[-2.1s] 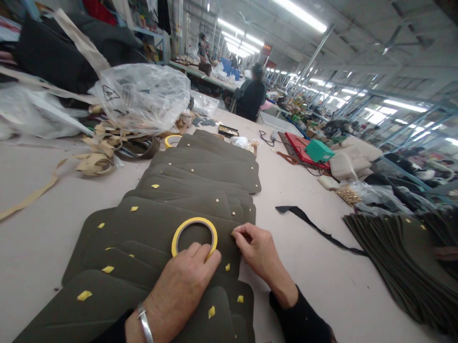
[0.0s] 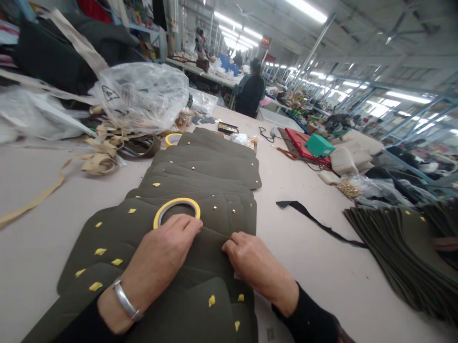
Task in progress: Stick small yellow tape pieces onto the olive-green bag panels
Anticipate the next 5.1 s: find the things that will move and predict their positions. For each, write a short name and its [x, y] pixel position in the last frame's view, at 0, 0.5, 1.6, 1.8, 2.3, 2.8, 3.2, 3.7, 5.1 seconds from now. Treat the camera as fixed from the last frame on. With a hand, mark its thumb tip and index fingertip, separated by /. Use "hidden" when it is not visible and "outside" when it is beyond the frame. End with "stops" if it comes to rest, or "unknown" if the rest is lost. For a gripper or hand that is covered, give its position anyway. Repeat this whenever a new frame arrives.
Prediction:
yellow tape roll: [177, 218] [178, 221] [174, 231] [183, 229] [187, 239] [183, 239] [187, 236] [182, 237] [178, 233]
small yellow tape piece: hidden hidden hidden hidden hidden [210, 247] [224, 235] hidden hidden
left hand: [196, 234]/[198, 235] [190, 238]/[196, 241] [195, 244]/[196, 250] [201, 246]/[205, 247] [203, 252]/[211, 225] [202, 254]/[207, 257] [203, 257]/[210, 259] [195, 258]/[202, 263] [199, 248]/[209, 228]
right hand: [230, 251]/[228, 257] [226, 228]/[228, 209] [231, 243]/[227, 219] [232, 238]/[228, 214] [216, 253]/[208, 246] [218, 253]/[210, 256] [223, 234]/[224, 239] [225, 244]/[222, 251] [230, 262]/[224, 275]

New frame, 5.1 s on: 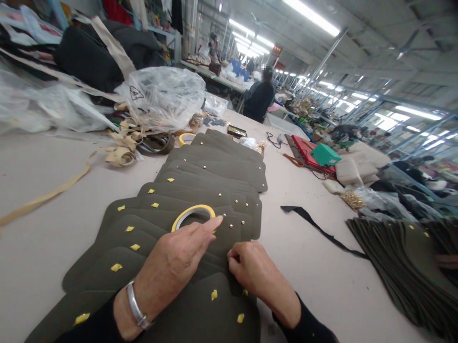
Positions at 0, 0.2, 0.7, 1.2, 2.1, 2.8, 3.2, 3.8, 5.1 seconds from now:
yellow tape roll: [193, 224] [200, 232] [208, 231] [202, 225] [195, 233] [196, 234] [203, 234] [203, 235] [194, 224]
small yellow tape piece: hidden hidden [224, 244] [234, 228] [229, 226] hidden hidden hidden hidden
small yellow tape piece: hidden hidden hidden hidden hidden hidden hidden [224, 247] [224, 218]
left hand: [212, 240]/[222, 222] [218, 246]/[222, 222] [221, 249]/[229, 240] [220, 245]/[223, 247] [206, 250]/[212, 255] [217, 249]/[218, 257] [222, 251]/[233, 229] [220, 252]/[222, 257] [207, 240]/[210, 246]
right hand: [236, 257]/[230, 269] [241, 239]/[233, 235] [233, 247]/[226, 250] [236, 227]/[235, 231] [236, 229]/[231, 232] [233, 238]/[229, 243] [234, 246]/[224, 243] [233, 251]/[225, 253] [231, 218]/[227, 219]

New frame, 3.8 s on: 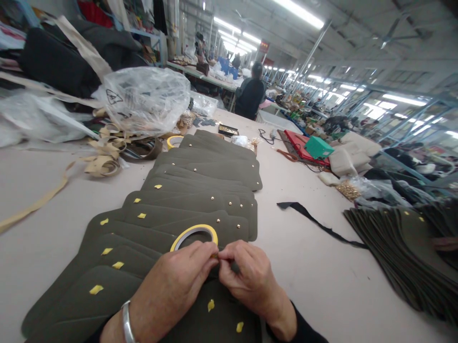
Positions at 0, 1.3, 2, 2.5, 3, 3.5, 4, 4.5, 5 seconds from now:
yellow tape roll: [194, 244] [185, 232] [188, 234] [189, 239] [188, 242] [191, 240] [191, 239] [191, 239] [186, 235]
small yellow tape piece: [218, 254] [217, 222] stops
small yellow tape piece: hidden hidden hidden hidden [212, 255] [224, 253] stops
left hand: [212, 261]/[216, 265] [201, 247]/[205, 253] [207, 250]/[214, 245] [208, 257]/[213, 234] [207, 254]/[213, 259] [204, 260]/[210, 263] [204, 257]/[209, 262] [205, 256]/[210, 262] [208, 252]/[211, 256]
right hand: [227, 258]/[218, 261] [224, 221]/[221, 223] [222, 219]/[217, 213] [216, 253]/[207, 253] [223, 255]/[217, 260] [232, 252]/[229, 260] [230, 250]/[227, 236] [227, 252]/[226, 260] [218, 223]/[217, 207]

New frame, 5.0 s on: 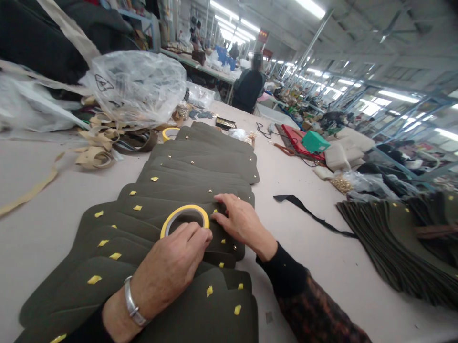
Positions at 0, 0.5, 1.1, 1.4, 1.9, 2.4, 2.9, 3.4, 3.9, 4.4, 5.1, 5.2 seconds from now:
yellow tape roll: [185, 226] [169, 213] [188, 212] [201, 226] [204, 228] [207, 223] [201, 224] [201, 225] [191, 215] [206, 226] [203, 220] [203, 216]
small yellow tape piece: hidden hidden hidden hidden [228, 242] [249, 223] [239, 229] [240, 230] hidden hidden hidden hidden
left hand: [207, 242]/[210, 245] [197, 218]/[198, 217] [207, 227]/[211, 226] [213, 239]/[220, 212] [220, 246]/[227, 243] [227, 243]/[230, 244] [213, 244]/[219, 248] [213, 243]/[219, 244] [212, 225]/[212, 229] [222, 242]/[233, 217] [220, 233]/[224, 239] [220, 231]/[225, 237]
right hand: [216, 215]/[216, 199] [245, 222]/[240, 207] [245, 206]/[243, 198] [232, 240]/[224, 231] [232, 244]/[225, 248] [247, 221]/[246, 227] [243, 231]/[238, 236] [248, 234]/[241, 236] [242, 229]/[237, 231] [243, 234]/[234, 232] [234, 231]/[228, 234] [230, 231]/[227, 235]

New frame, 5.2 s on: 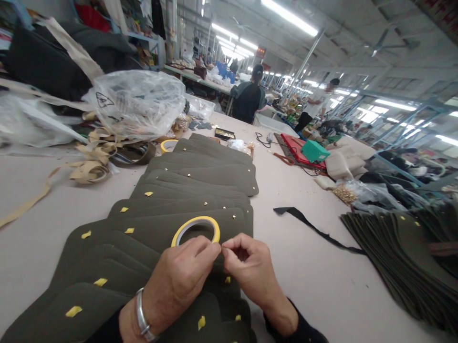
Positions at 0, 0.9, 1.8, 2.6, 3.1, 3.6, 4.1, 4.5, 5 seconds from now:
yellow tape roll: [195, 236] [195, 239] [192, 246] [189, 242] [176, 229] [146, 212] [118, 205] [43, 231] [27, 247]
bunch of olive-green bag panels: [143, 291] [143, 291] [143, 291] [143, 291] [143, 291] [143, 291] [143, 291] [143, 291] [142, 324]
small yellow tape piece: [222, 247] [231, 219] hidden [236, 234] stops
left hand: [213, 255]/[219, 260] [207, 260]/[212, 263] [204, 263]/[211, 268] [209, 261]/[212, 265] [197, 250]/[200, 235] [163, 225]/[165, 216] [147, 219]/[152, 204] [84, 216]/[77, 198] [116, 210]/[121, 193]
right hand: [225, 252]/[222, 257] [235, 216]/[231, 219] [237, 213]/[232, 214] [232, 239]/[234, 220] [243, 233]/[241, 218] [204, 273]/[205, 269] [187, 278]/[193, 278] [193, 234]/[187, 228] [188, 239]/[189, 235]

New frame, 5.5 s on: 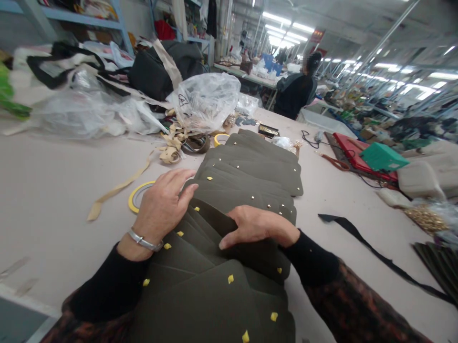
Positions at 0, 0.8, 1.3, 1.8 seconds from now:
bunch of olive-green bag panels: [211, 272] [201, 289] [204, 295] outside
left hand: [195, 185]/[197, 172] [194, 193]/[194, 177] [187, 297]/[205, 206] unknown
right hand: [224, 247]/[226, 237] [217, 325]/[195, 287] [291, 285]/[265, 277] [320, 331]/[294, 319]

